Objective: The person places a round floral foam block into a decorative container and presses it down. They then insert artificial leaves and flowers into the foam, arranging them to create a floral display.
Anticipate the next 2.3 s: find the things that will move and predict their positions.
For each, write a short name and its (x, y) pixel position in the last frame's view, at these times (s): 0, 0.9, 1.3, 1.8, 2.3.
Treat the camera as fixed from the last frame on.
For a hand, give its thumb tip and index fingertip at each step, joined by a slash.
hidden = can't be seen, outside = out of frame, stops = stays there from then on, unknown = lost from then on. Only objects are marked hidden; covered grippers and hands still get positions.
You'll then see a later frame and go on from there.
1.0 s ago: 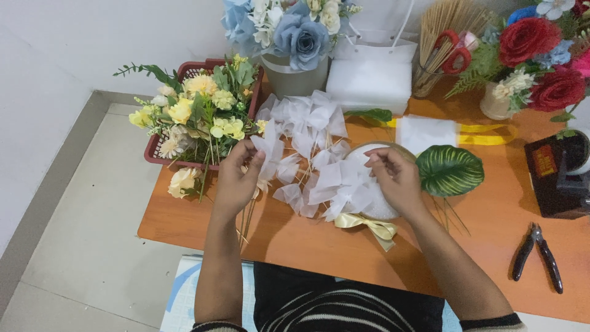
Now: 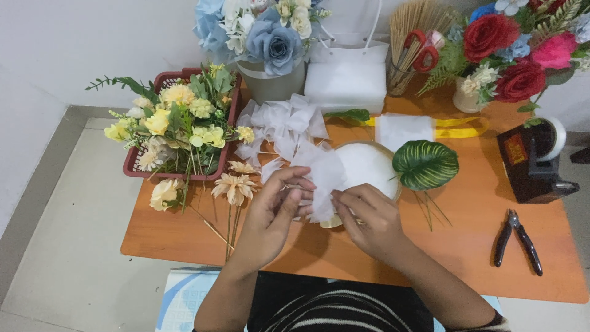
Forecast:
white tulle bunch: (322, 181) (333, 193) (336, 186) (331, 205) (336, 185)
left hand: (295, 192)/(307, 172) (329, 208)/(339, 183) (335, 203)/(346, 179) (341, 186)/(333, 160) (318, 192)/(306, 183)
right hand: (338, 199)/(331, 199) (350, 201)/(341, 203) (345, 193)/(350, 200) (337, 207)/(344, 211) (362, 187)/(366, 195)

